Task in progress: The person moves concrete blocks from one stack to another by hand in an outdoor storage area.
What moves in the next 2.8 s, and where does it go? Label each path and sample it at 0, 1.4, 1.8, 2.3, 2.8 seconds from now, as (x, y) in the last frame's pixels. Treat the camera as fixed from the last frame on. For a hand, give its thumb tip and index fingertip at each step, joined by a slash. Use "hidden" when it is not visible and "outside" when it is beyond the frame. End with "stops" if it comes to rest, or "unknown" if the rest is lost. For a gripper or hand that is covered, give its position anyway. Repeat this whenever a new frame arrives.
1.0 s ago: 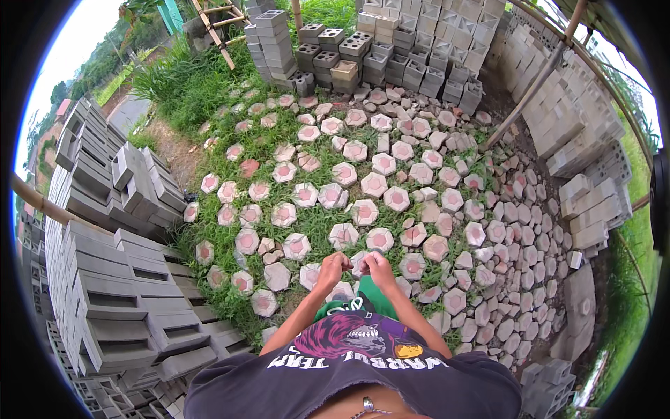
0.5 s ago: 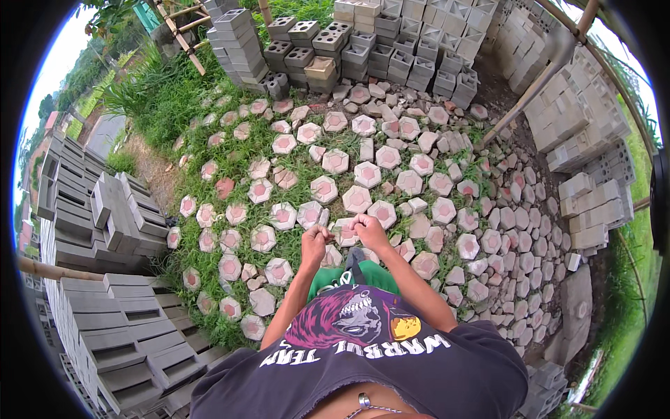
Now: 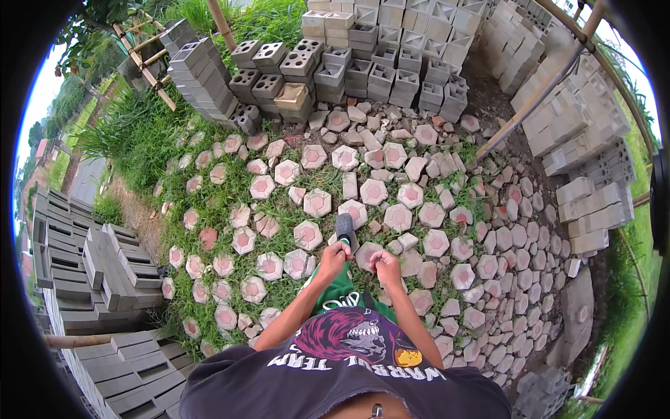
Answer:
left hand: (344, 252)/(349, 253) (434, 101)/(437, 102) (442, 85)/(441, 85) (445, 76)/(448, 79) (457, 85)/(449, 87)
right hand: (377, 260)/(373, 257) (461, 108)/(459, 110) (462, 97)/(461, 101) (473, 77)/(472, 81) (473, 90)/(476, 95)

